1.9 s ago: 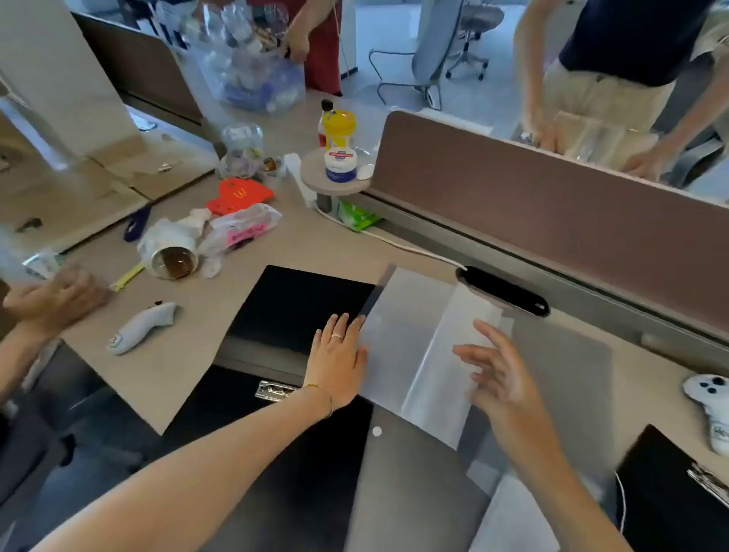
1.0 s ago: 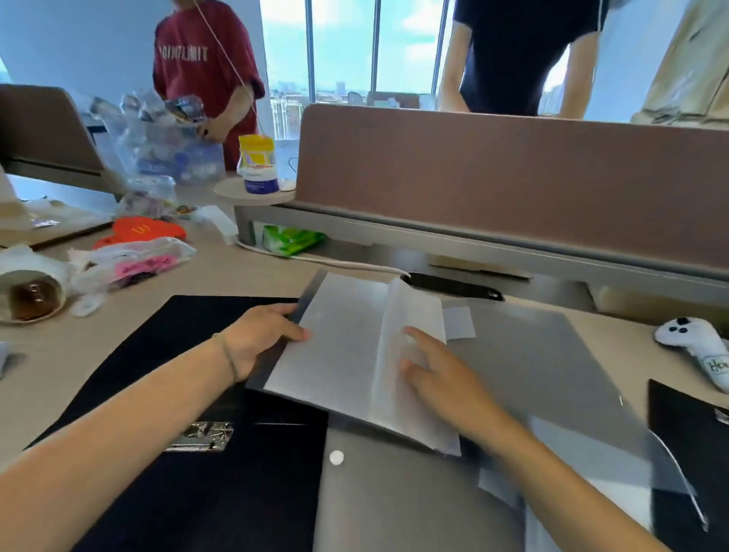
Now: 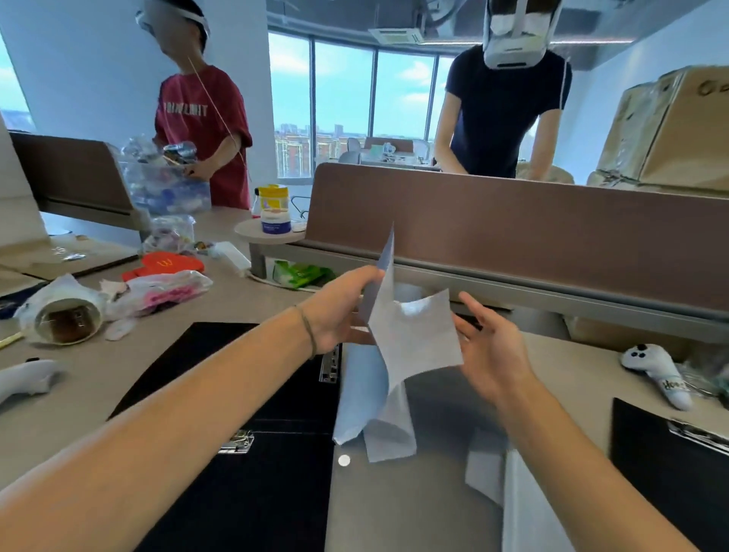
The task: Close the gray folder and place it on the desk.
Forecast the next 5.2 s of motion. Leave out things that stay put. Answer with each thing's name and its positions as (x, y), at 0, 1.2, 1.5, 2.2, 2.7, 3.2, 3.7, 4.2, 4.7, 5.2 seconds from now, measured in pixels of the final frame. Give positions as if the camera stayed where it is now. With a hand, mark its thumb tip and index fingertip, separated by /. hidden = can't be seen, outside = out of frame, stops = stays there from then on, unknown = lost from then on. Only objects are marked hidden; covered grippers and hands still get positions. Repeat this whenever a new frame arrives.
gray translucent folder: (393, 347) (415, 386) (415, 384) (424, 384) (430, 374) (470, 343) (424, 322) (290, 301) (231, 321) (238, 325)
left hand: (385, 277)/(394, 290) (395, 340)/(382, 341) (373, 332)/(374, 335) (397, 347)/(385, 347) (402, 310)/(402, 318) (517, 267)/(493, 228) (437, 253)/(442, 188) (234, 237)/(237, 201) (189, 298)/(198, 279) (193, 314)/(204, 304)
right hand: (467, 306)/(458, 294) (485, 413)/(467, 408) (484, 414)/(467, 403) (488, 413)/(475, 405) (491, 417)/(475, 400) (503, 401)/(495, 363) (461, 391)/(462, 357) (372, 339)/(366, 318) (308, 343)/(293, 321) (284, 337)/(280, 316)

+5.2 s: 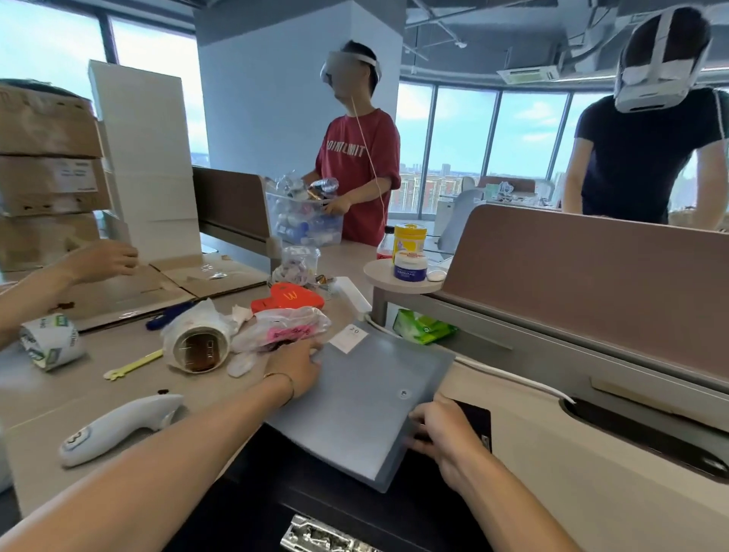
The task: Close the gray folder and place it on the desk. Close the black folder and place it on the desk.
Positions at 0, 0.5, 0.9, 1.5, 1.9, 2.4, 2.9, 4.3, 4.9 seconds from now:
gray translucent folder: (364, 396) (354, 402) (334, 419) stops
black clip folder: (336, 518) (336, 518) (336, 524) outside outside outside outside outside outside
left hand: (312, 362)/(323, 351) (294, 380)/(305, 363) (226, 523)/(239, 476) outside outside outside/(574, 541) (465, 526)/(446, 493) outside unknown
right hand: (415, 421)/(411, 389) (448, 444)/(461, 402) outside/(488, 524) outside outside outside outside unknown

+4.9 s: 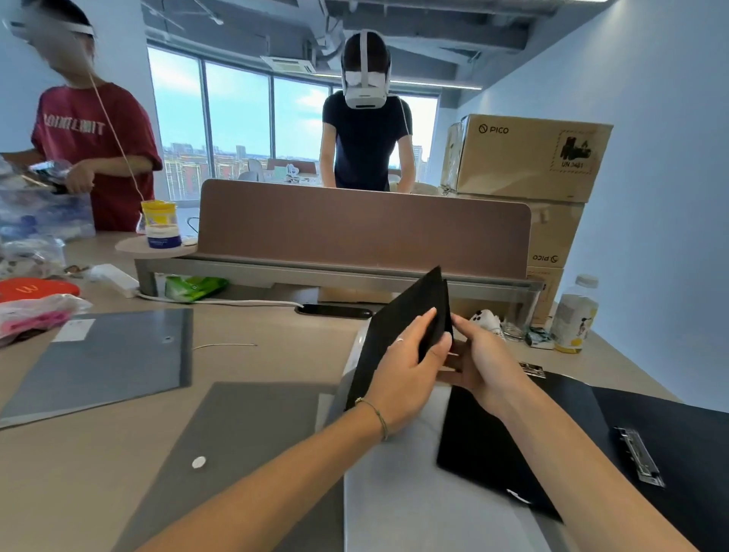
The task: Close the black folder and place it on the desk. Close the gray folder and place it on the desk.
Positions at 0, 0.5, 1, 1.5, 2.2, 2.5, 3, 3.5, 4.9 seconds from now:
black clip folder: (399, 336) (424, 346) (349, 335) (207, 324) (125, 357) (121, 359) (103, 358) stops
gray translucent folder: (344, 478) (344, 478) (344, 478) (344, 478) (344, 478) (344, 478) (344, 478) (344, 478) (234, 438)
left hand: (447, 334)/(435, 308) (403, 331)/(399, 317) (290, 329)/(299, 335) (143, 324)/(136, 313) (54, 348)/(48, 329) (53, 350)/(44, 342) (166, 343)/(160, 316) (228, 419)/(229, 394) (185, 317)/(199, 319)
right hand: (454, 319)/(429, 322) (470, 355)/(453, 325) (411, 354)/(405, 321) (270, 345)/(271, 322) (185, 361)/(191, 345) (175, 355)/(189, 347) (224, 345)/(217, 331) (308, 426)/(307, 389) (192, 275)/(203, 323)

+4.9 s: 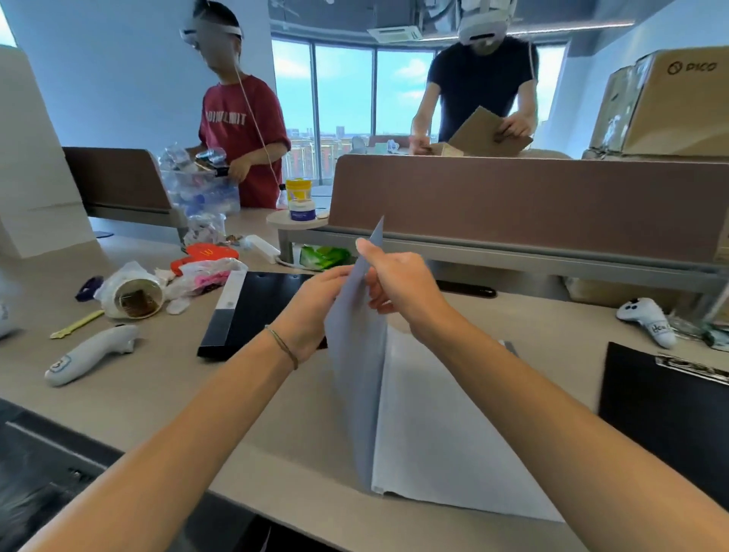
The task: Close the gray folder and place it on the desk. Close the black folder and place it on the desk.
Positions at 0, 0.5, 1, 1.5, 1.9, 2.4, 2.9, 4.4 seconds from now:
gray translucent folder: (387, 393) (466, 391) (468, 414) (441, 364) (361, 322) (274, 302) (272, 309) hidden
left hand: (350, 279)/(362, 282) (403, 342)/(414, 347) (418, 369)/(410, 346) (399, 326)/(400, 309) (316, 290)/(313, 280) (240, 295)/(232, 287) (242, 297)/(233, 290) (654, 378)/(653, 357)
right hand: (359, 241)/(364, 286) (520, 309)/(514, 324) (538, 409)/(534, 402) (511, 374)/(503, 367) (419, 329)/(412, 323) (333, 311)/(331, 289) (320, 310)/(325, 296) outside

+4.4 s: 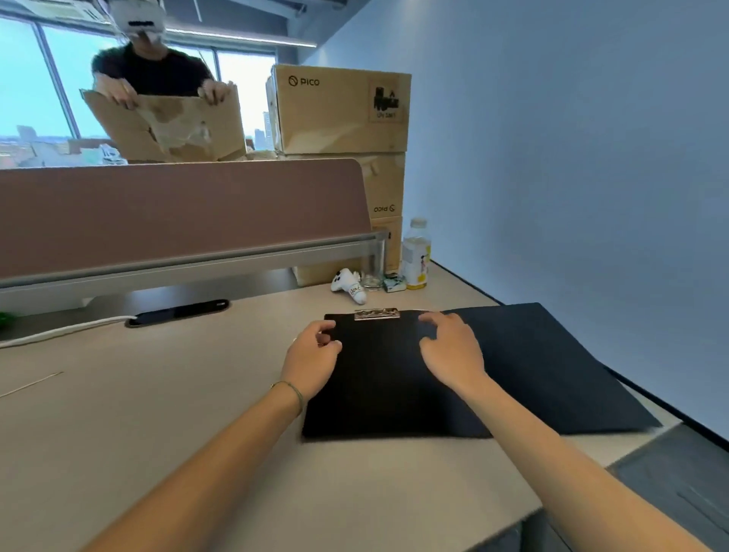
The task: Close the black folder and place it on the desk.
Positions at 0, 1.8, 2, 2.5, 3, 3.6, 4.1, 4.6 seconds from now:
black clip folder: (461, 373) (370, 375) (394, 376) (396, 392) (388, 389) (315, 359) (13, 425) outside
left hand: (336, 341)/(335, 322) (313, 300)/(331, 301) (359, 312)/(369, 304) (388, 366)/(371, 335) (337, 345)/(341, 351) (252, 325)/(255, 311) outside outside
right hand: (426, 340)/(419, 316) (401, 274)/(386, 270) (432, 258)/(416, 262) (456, 364)/(446, 357) (453, 377)/(440, 368) (370, 344)/(382, 314) (152, 367)/(158, 332) outside

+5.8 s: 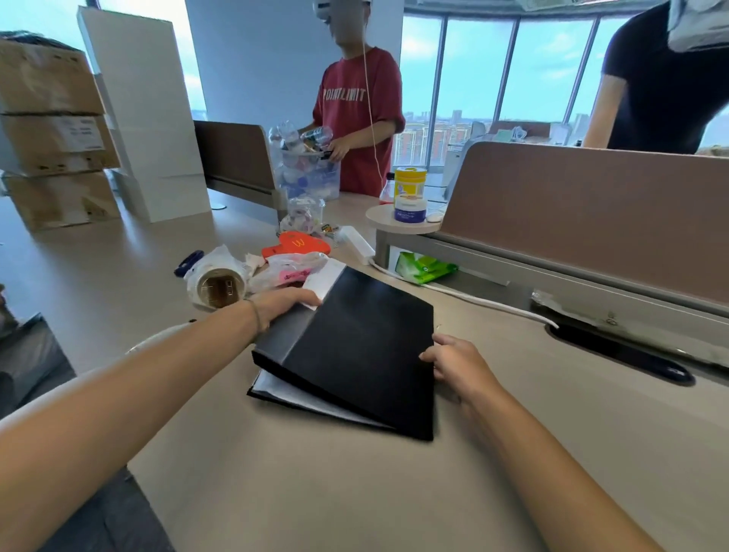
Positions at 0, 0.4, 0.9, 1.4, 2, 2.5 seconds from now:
gray translucent folder: (302, 395) (312, 456) hidden hidden hidden hidden
black clip folder: (355, 344) (383, 336) (428, 313) (451, 314) outside outside
left hand: (324, 305)/(313, 311) (346, 295)/(337, 269) (367, 336)/(337, 265) (400, 303)/(374, 276) outside outside
right hand: (415, 359)/(426, 337) (459, 348)/(449, 352) (524, 319)/(504, 302) (554, 315)/(529, 307) outside outside

